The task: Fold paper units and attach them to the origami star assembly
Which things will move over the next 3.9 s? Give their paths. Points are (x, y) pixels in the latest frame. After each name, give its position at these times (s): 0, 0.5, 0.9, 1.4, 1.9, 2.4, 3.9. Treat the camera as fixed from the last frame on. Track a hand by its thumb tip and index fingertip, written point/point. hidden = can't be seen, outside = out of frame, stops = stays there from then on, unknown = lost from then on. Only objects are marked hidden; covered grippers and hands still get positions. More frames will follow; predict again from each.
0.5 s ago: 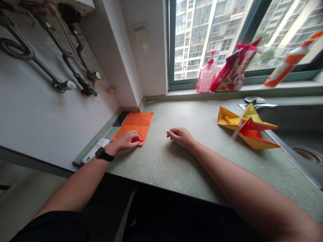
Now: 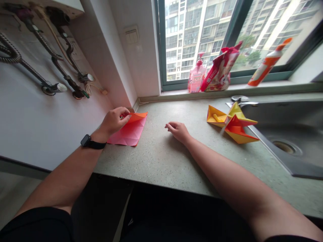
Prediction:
orange paper sheet: (134, 118) (170, 127) (172, 132) stops
left hand: (130, 116)/(129, 117) (182, 145)/(182, 149) (183, 161)/(194, 156) (180, 170)/(192, 157) (180, 172)/(193, 156) (181, 171)/(192, 157) (182, 180)/(198, 173)
right hand: (166, 125)/(166, 130) (189, 112)/(184, 112) (180, 121)/(176, 122) (166, 139)/(162, 130) (155, 123)/(155, 116) (163, 123)/(161, 116) (169, 126)/(170, 119)

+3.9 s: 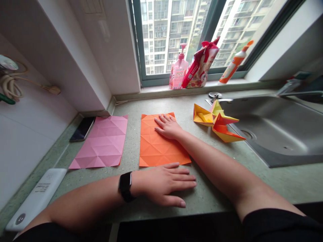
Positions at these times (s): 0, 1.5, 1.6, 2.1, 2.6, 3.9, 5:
left hand: (187, 208)/(200, 190) (159, 167)/(162, 159) (159, 171)/(162, 158) (148, 165)/(151, 159) (144, 165)/(141, 165) (137, 134)/(135, 122) (158, 148)/(155, 136)
right hand: (155, 129)/(154, 120) (160, 126)/(156, 121) (160, 126)/(156, 121) (160, 127)/(156, 121) (162, 126)/(158, 124) (177, 136)/(174, 136) (164, 141)/(161, 132)

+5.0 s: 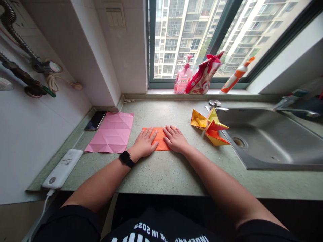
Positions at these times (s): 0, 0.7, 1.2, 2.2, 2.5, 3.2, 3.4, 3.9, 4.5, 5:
orange paper sheet: (160, 138) (158, 138) (160, 138) (161, 138) (162, 138) (163, 136) (162, 128) (161, 130) (167, 137) (168, 138)
left hand: (157, 143)/(156, 133) (153, 132)/(149, 123) (164, 149)/(158, 132) (151, 139)/(148, 123) (165, 154)/(164, 143) (158, 146)/(161, 145) (152, 131)/(150, 133) (153, 127)/(151, 131) (150, 140)/(158, 137) (151, 140)/(158, 138)
right hand: (163, 138)/(161, 130) (163, 138)/(161, 129) (163, 147)/(162, 133) (175, 144)/(174, 126) (179, 129)/(178, 121) (178, 132)/(178, 122) (186, 119)/(180, 117) (173, 130)/(173, 132) (175, 134)/(176, 129) (176, 134)/(177, 125)

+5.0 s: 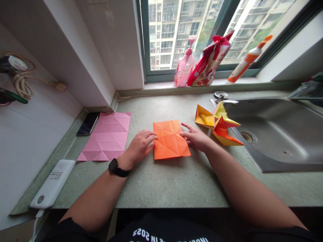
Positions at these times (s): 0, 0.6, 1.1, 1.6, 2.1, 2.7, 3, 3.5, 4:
orange paper sheet: (170, 139) (166, 136) (166, 137) (165, 136) (163, 133) stops
left hand: (151, 144)/(158, 141) (148, 142)/(155, 141) (149, 143)/(156, 144) (148, 143)/(155, 144) (150, 142)/(154, 141) (151, 140)/(147, 125) (153, 140)/(147, 123) (157, 140)/(158, 134) (158, 140)/(160, 131)
right hand: (179, 135)/(179, 124) (187, 135)/(178, 124) (178, 144)/(168, 136) (178, 143)/(169, 143) (175, 144)/(171, 144) (176, 137)/(175, 124) (175, 136)/(175, 122) (174, 135)/(171, 133) (165, 148)/(160, 145)

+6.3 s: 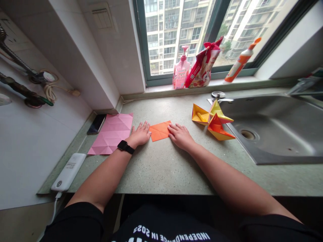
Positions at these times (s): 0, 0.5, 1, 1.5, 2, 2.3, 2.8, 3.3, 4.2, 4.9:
orange paper sheet: (160, 131) (161, 131) (163, 131) (163, 131) (163, 130) (157, 125) (147, 127) (156, 128) stops
left hand: (150, 132)/(150, 124) (146, 122)/(146, 114) (160, 136)/(160, 128) (149, 129)/(149, 122) (151, 132)/(152, 128) (149, 125)/(147, 127) (157, 136)/(158, 139) (158, 141)/(157, 141) (159, 139)/(158, 141) (159, 139)/(163, 134)
right hand: (169, 135)/(166, 128) (169, 134)/(167, 128) (171, 133)/(168, 127) (176, 129)/(170, 125) (170, 139)/(167, 140) (170, 138)/(166, 138) (169, 137)/(164, 128) (173, 135)/(169, 137) (175, 130)/(172, 130) (167, 139)/(163, 138)

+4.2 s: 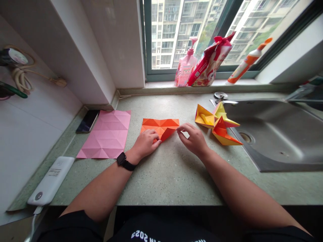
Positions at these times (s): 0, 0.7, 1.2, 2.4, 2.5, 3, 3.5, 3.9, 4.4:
left hand: (160, 141)/(158, 144) (160, 141)/(164, 135) (157, 139)/(163, 134) (159, 143)/(163, 135) (159, 142)/(163, 134) (159, 147)/(162, 135) (147, 140)/(155, 139) (149, 142)/(160, 142) (150, 137)/(159, 138)
right hand: (178, 132)/(175, 132) (169, 142)/(164, 141) (166, 146)/(160, 144) (183, 138)/(174, 130) (184, 136)/(176, 129) (167, 144)/(162, 139) (173, 137)/(169, 138) stops

